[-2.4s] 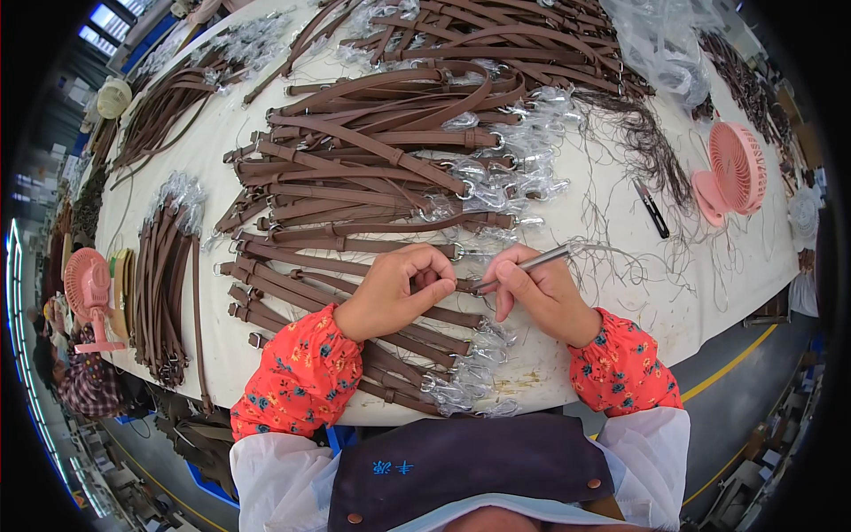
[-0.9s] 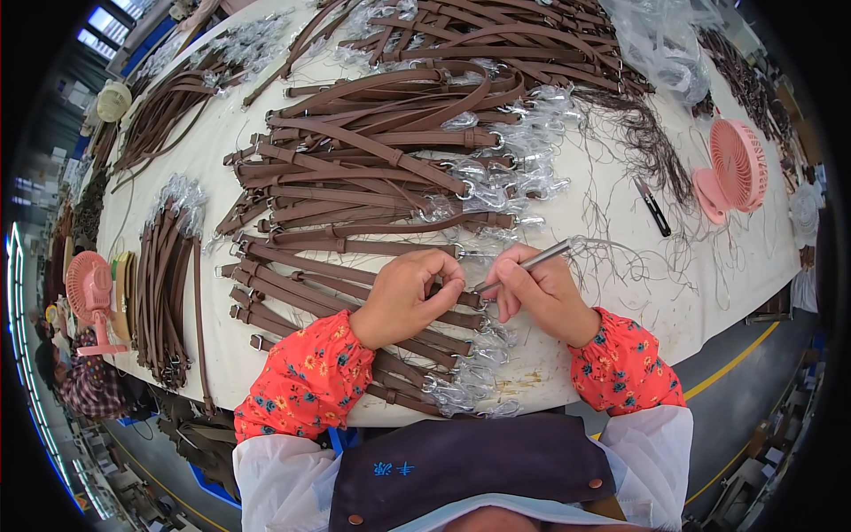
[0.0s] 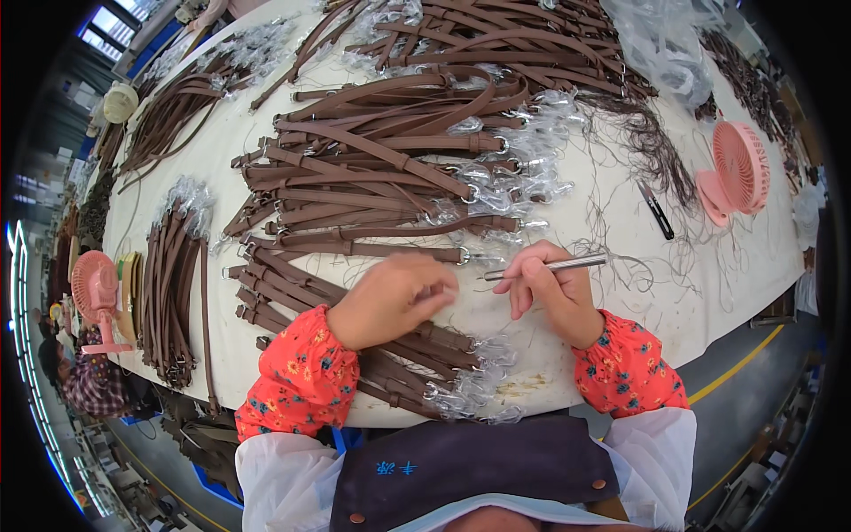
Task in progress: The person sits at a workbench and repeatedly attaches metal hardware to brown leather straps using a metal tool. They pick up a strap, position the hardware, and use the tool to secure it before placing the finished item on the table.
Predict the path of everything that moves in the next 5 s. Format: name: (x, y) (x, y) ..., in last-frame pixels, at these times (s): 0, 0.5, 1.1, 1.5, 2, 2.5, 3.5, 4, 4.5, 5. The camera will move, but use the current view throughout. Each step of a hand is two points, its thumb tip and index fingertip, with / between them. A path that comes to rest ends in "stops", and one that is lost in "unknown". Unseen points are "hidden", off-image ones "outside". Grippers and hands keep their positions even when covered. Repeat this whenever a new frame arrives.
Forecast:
corded metal pen tool: (545, 267) (564, 262) (521, 278) (509, 283) (547, 268) (557, 255) (526, 282) stops
brown leather strap with clasp: (368, 250) (377, 232) (395, 277) (383, 281) (367, 268) stops
left hand: (444, 300)/(447, 288) (444, 279)/(451, 260) (439, 294)/(441, 285) (328, 235)/(317, 231) (468, 306)/(472, 281) (462, 291)/(461, 280) (455, 288)/(449, 287) (454, 289)/(449, 288) (447, 298)/(442, 297) (448, 302)/(441, 300)
right hand: (529, 264)/(510, 274) (551, 258)/(525, 253) (497, 295)/(503, 282) (494, 297)/(492, 284) (522, 280)/(514, 244) (547, 244)/(521, 258) (495, 290)/(484, 302) (492, 291)/(481, 301) (496, 287)/(484, 293) (493, 286)/(484, 291)

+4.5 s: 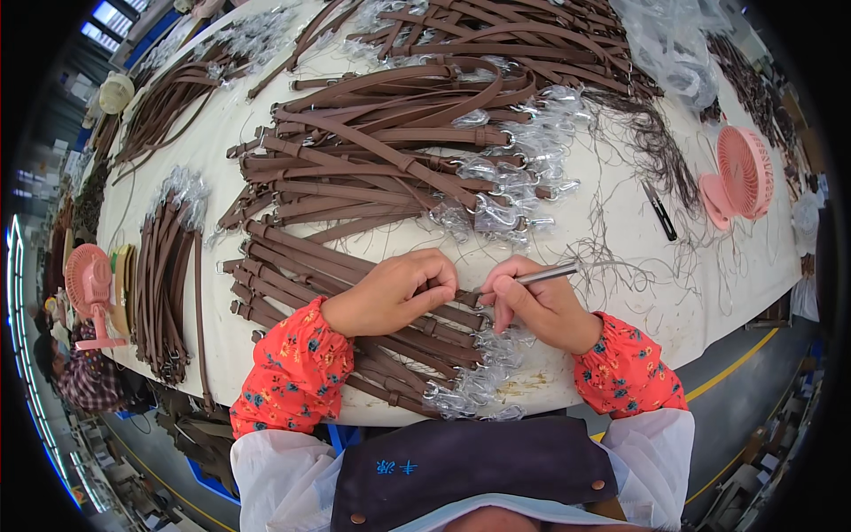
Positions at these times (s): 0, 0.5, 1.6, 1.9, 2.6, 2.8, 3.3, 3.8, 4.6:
corded metal pen tool: (529, 278) (527, 278) (554, 259) (540, 268) (529, 273) (529, 273) (546, 269) (533, 274) (526, 273)
left hand: (448, 295)/(442, 293) (449, 299)/(442, 297) (460, 298)/(471, 278) (456, 292)/(456, 282) (456, 284)/(451, 279) (455, 284)/(450, 281) (457, 288)/(463, 273) (453, 282)/(454, 273) (452, 280)/(450, 275)
right hand: (499, 284)/(486, 290) (496, 284)/(486, 288) (534, 251)/(511, 255) (521, 265)/(501, 280) (500, 277)/(486, 287) (500, 277)/(486, 287) (524, 263)/(507, 276) (505, 275)/(489, 287) (498, 277)/(485, 285)

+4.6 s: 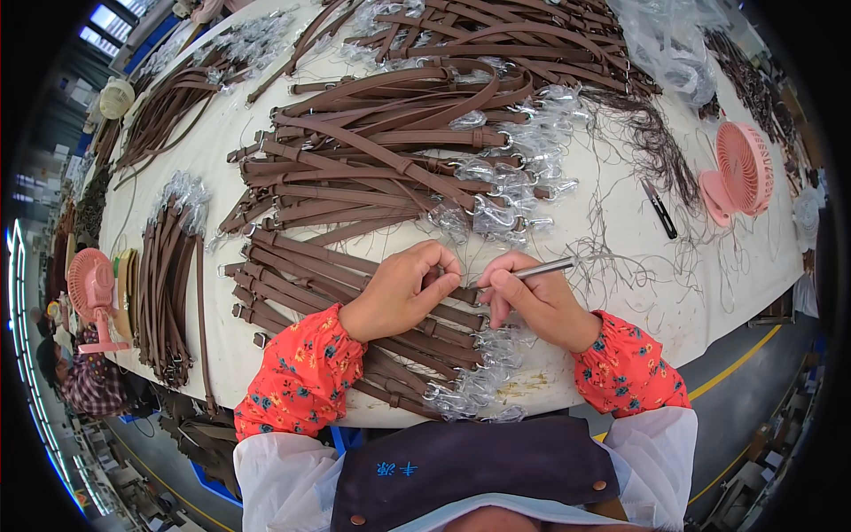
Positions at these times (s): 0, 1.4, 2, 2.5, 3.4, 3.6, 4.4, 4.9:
corded metal pen tool: (525, 273) (525, 273) (550, 272) (548, 252) (529, 255) (551, 239) (546, 247) (523, 283)
brown leather strap with clasp: (366, 266) (365, 267) (355, 298) (364, 277) hidden hidden hidden hidden
brown leather strap with clasp: hidden hidden hidden (364, 209) (379, 279) (371, 267) (362, 256) (371, 258)
brown leather strap with clasp: hidden hidden hidden hidden (385, 216) (405, 212) (412, 204) (426, 207)
left hand: (452, 282)/(450, 276) (450, 277)/(448, 272) (440, 345)/(448, 338) (411, 248)/(409, 210) (417, 284)/(424, 275) (396, 272)/(402, 264) (427, 254)/(426, 243) (451, 295)/(459, 269)
right hand: (498, 277)/(485, 286) (498, 278)/(482, 286) (525, 270)/(505, 265) (523, 248)/(512, 229) (512, 267)/(515, 253) (534, 248)/(536, 236) (529, 246)/(525, 236) (511, 287)/(502, 278)

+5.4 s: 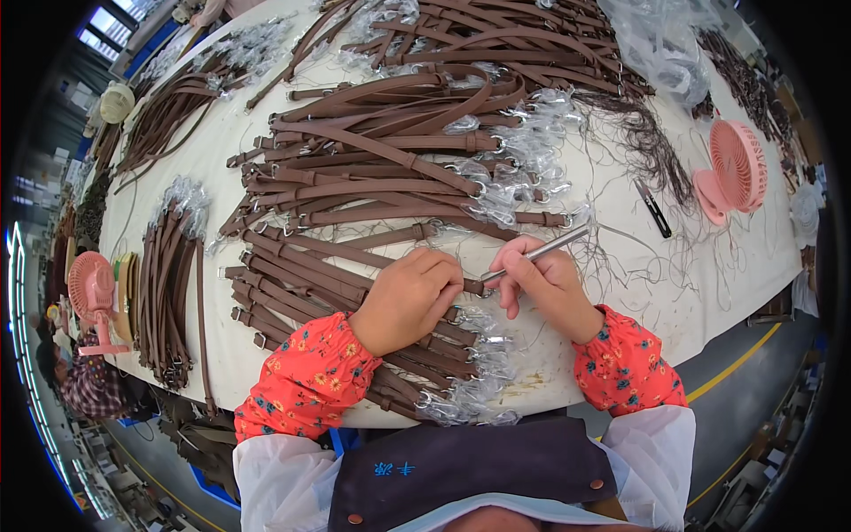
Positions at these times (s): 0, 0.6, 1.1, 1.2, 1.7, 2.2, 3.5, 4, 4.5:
corded metal pen tool: (536, 254) (536, 254) (529, 258) (529, 258) (528, 258) (557, 244) (528, 256) (548, 248) (554, 244)
right hand: (509, 257)/(496, 270) (509, 255)/(498, 274) (498, 264)/(494, 288) (498, 264)/(495, 291) (497, 263)/(494, 291) (534, 235)/(518, 256) (499, 262)/(494, 285) (519, 244)/(504, 263) (531, 235)/(511, 249)

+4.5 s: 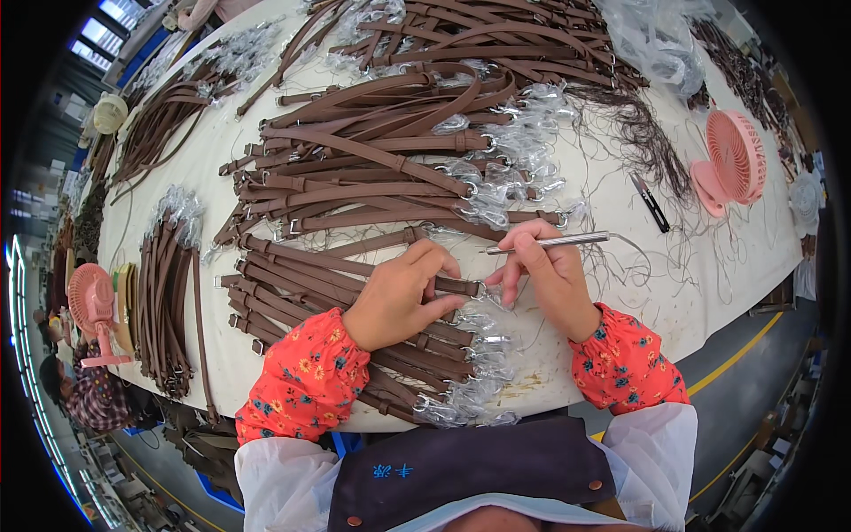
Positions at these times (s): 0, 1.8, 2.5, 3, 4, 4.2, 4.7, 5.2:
corded metal pen tool: (548, 243) (523, 260) (521, 261) (519, 263) (541, 256) (506, 280) (511, 282) (534, 264)
brown leather strap with clasp: (366, 269) (363, 274) (363, 275) (364, 275) (362, 288) hidden hidden hidden
brown leather strap with clasp: (359, 246) (359, 246) (359, 246) (359, 246) (359, 277) (360, 279) (361, 276) (358, 282)
left hand: (455, 296)/(453, 279) (453, 299)/(460, 282) (451, 292)/(452, 283) (452, 292)/(450, 284) (443, 287)/(448, 262) (453, 291)/(455, 267) (411, 267)/(424, 251) (459, 291)/(462, 273)
right hand: (523, 235)/(504, 249) (493, 263)/(487, 285) (492, 269)/(487, 301) (490, 269)/(483, 293) (505, 252)/(495, 241) (482, 287)/(478, 267) (489, 283)/(485, 271) (506, 254)/(495, 236)

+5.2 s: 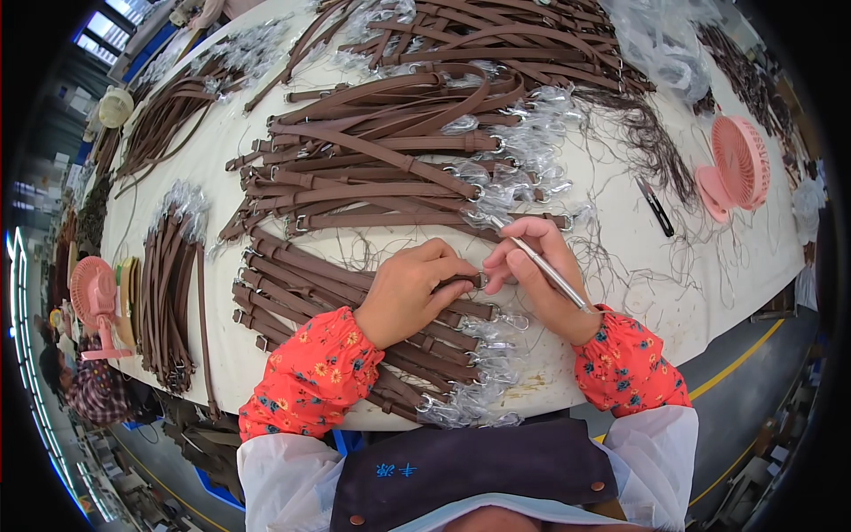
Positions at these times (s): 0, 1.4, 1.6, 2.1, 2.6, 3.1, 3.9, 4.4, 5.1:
left hand: (465, 291)/(469, 273) (448, 271)/(449, 261) (451, 286)/(454, 278) (456, 283)/(452, 276) (457, 282)/(452, 276) (457, 282)/(453, 275) (355, 199)/(352, 186) (450, 284)/(450, 277) (451, 282)/(455, 276)
right hand: (513, 254)/(503, 237) (505, 261)/(495, 272) (506, 262)/(495, 271) (500, 267)/(492, 277) unknown

